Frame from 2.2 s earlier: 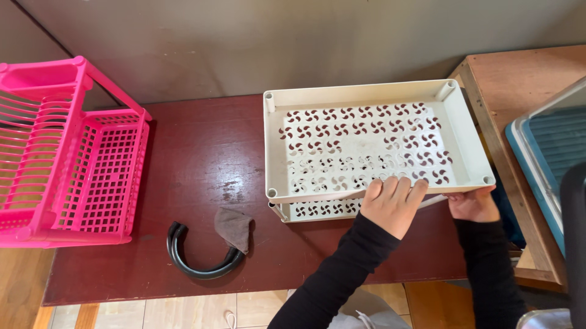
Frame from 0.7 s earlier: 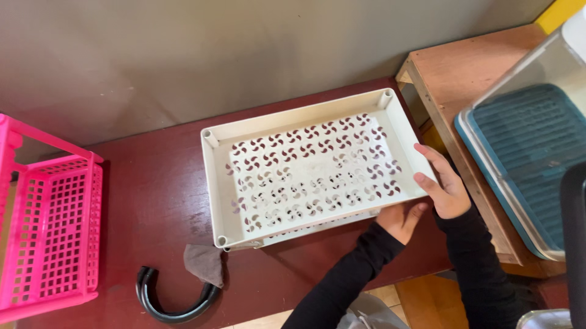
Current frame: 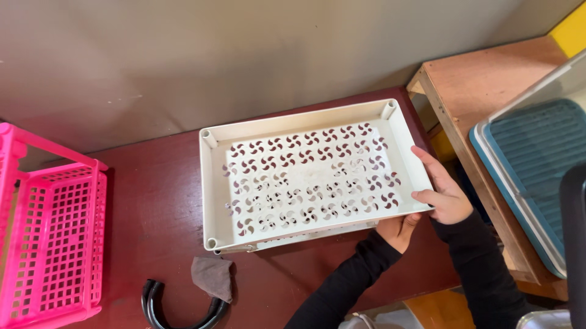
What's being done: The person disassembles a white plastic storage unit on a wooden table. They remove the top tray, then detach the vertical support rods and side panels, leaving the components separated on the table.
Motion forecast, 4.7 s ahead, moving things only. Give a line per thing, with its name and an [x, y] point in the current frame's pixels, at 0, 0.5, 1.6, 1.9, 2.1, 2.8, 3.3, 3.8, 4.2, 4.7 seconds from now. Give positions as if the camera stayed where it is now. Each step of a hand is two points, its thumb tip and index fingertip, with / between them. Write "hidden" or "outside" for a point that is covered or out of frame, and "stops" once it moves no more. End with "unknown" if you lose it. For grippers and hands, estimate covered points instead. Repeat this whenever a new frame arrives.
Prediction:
white two-tier plastic storage rack: [311, 178] [308, 179] [305, 180] [303, 180] [301, 181] [309, 178] [302, 186] [316, 185] [341, 186] [354, 202]
white support rod: [236, 250] [236, 250] [236, 250] [236, 250] [236, 250] [236, 250] [236, 250] [239, 263] [264, 266] [261, 212]
left hand: [418, 212]/[418, 198] [413, 203]/[415, 194] [409, 199]/[408, 188] [411, 197]/[412, 190] [411, 196]/[411, 188] [418, 210]/[399, 190] [408, 216]/[407, 199] [386, 196]/[393, 178] [292, 203]/[266, 196] [260, 201]/[247, 183]
right hand: [419, 196]/[414, 152] [401, 174]/[397, 135] [406, 174]/[391, 128] [407, 175]/[392, 129] [408, 175]/[393, 127] [419, 155]/[395, 143] [412, 186]/[386, 182] [432, 176]/[411, 192] [457, 149]/[434, 174] [443, 138]/[434, 143]

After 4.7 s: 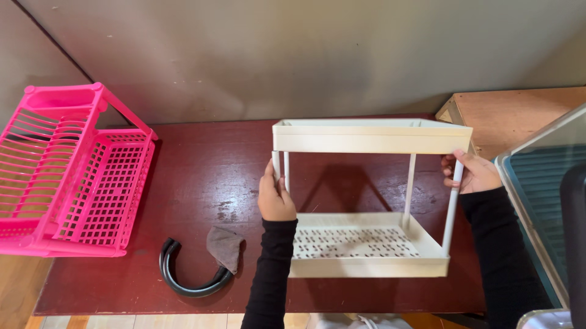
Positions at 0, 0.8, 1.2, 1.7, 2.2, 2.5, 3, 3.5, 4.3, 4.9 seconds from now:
white support rod: [278, 190] [291, 193] [290, 196] [293, 195] [297, 198] stops
left hand: [279, 179]/[272, 160] [291, 184]/[284, 153] [292, 184]/[280, 167] [292, 229]/[301, 234] [297, 238]/[304, 246] [298, 237]/[305, 244] [300, 240]/[307, 249] [300, 237]/[308, 244] stops
right hand: [461, 154]/[453, 158] [431, 159]/[433, 152] [405, 173]/[413, 154] [293, 206]/[287, 209] [297, 204]/[291, 209] [298, 202]/[292, 209] [302, 198]/[290, 206] [298, 194]/[293, 206] [300, 190]/[291, 196] [292, 193]/[287, 190]

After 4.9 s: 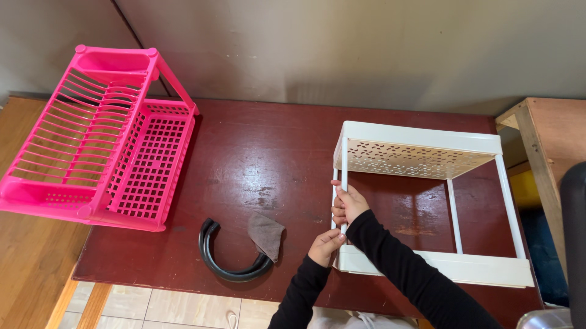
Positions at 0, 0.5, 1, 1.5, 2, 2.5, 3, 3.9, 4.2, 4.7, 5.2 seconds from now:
left hand: [342, 235]/[348, 240] [342, 235]/[350, 240] [348, 233]/[350, 240] [348, 236]/[354, 239] [345, 236]/[354, 240] [350, 235]/[350, 234] [358, 151]/[342, 130] [348, 148]/[346, 129] [354, 152]/[334, 131] [345, 216]/[353, 221] [343, 212]/[351, 220]
right hand: [338, 187]/[331, 184] [346, 194]/[340, 193] [349, 189]/[335, 188] [347, 193]/[337, 191] [340, 205]/[341, 194] [347, 197]/[339, 186] [341, 198]/[346, 180] [343, 198]/[344, 180] [343, 197]/[344, 183] [347, 189]/[343, 176] [342, 186]/[339, 174]

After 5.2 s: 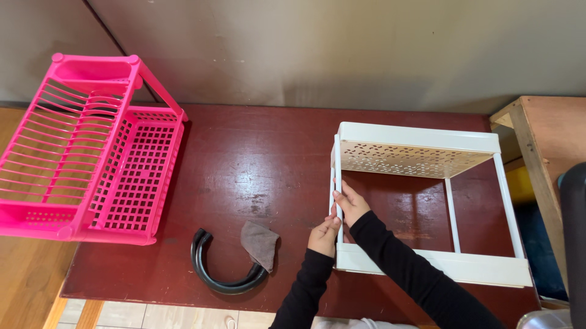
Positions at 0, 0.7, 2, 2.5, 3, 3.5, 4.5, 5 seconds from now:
white two-tier plastic storage rack: [423, 203] [423, 202] [427, 208] [425, 206] [427, 207] [417, 204] [402, 186] [429, 191]
white support rod: [339, 189] [341, 191] [336, 161] [314, 204] [304, 227] [298, 229] stops
left hand: [337, 219]/[345, 227] [341, 229]/[349, 225] [336, 187]/[337, 196] [313, 215]/[311, 208] [303, 241]/[294, 233] [328, 235]/[324, 232] [335, 201]/[349, 196] [385, 202]/[395, 193]
right hand: [335, 192]/[332, 179] [337, 201]/[339, 182] [350, 257]/[361, 253] [347, 261]/[361, 257] [348, 259]/[360, 256] [342, 280]/[347, 250] [481, 243]/[472, 241] [553, 246]/[527, 247]

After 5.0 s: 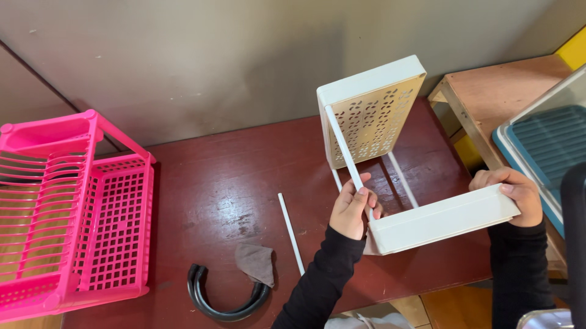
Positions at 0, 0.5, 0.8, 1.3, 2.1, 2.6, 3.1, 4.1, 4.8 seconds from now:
white two-tier plastic storage rack: [398, 169] [407, 168] [412, 167] [408, 166] [405, 167] [411, 175] [415, 179] [408, 178] [408, 181]
left hand: [363, 189]/[370, 178] [380, 185]/[389, 172] [370, 165]/[387, 164] [364, 153]/[374, 158] [366, 155]/[374, 158] [334, 168]/[324, 177] [329, 183]/[321, 192] [322, 199]/[323, 216] [322, 198]/[323, 211]
right hand: [507, 189]/[489, 196] [436, 207]/[437, 198] [394, 241]/[409, 218] [407, 238]/[420, 223] [422, 239]/[424, 216] [485, 232]/[466, 212] [393, 218]/[391, 190] [347, 220]/[362, 218] [349, 219]/[361, 214]

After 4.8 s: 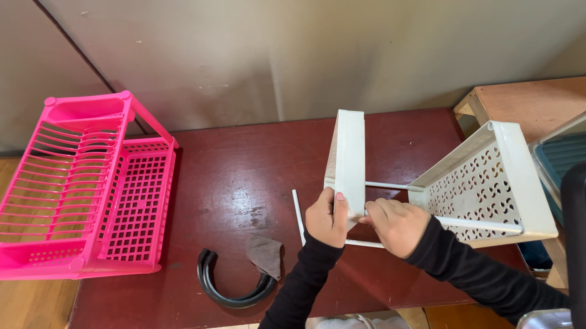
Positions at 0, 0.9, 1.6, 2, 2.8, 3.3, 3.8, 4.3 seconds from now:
left hand: [340, 194]/[339, 207] [338, 196]/[338, 207] [339, 197]/[337, 209] [331, 195]/[333, 206] [344, 198]/[342, 210] [343, 201]/[342, 211] [361, 192]/[344, 188] [476, 223]/[479, 200]
right hand: [365, 217]/[377, 213] [366, 219]/[371, 204] [375, 222]/[374, 204] [373, 223]/[375, 231] [382, 223]/[382, 210] [377, 219]/[401, 214] [399, 225]/[397, 194] [510, 171]/[498, 155]

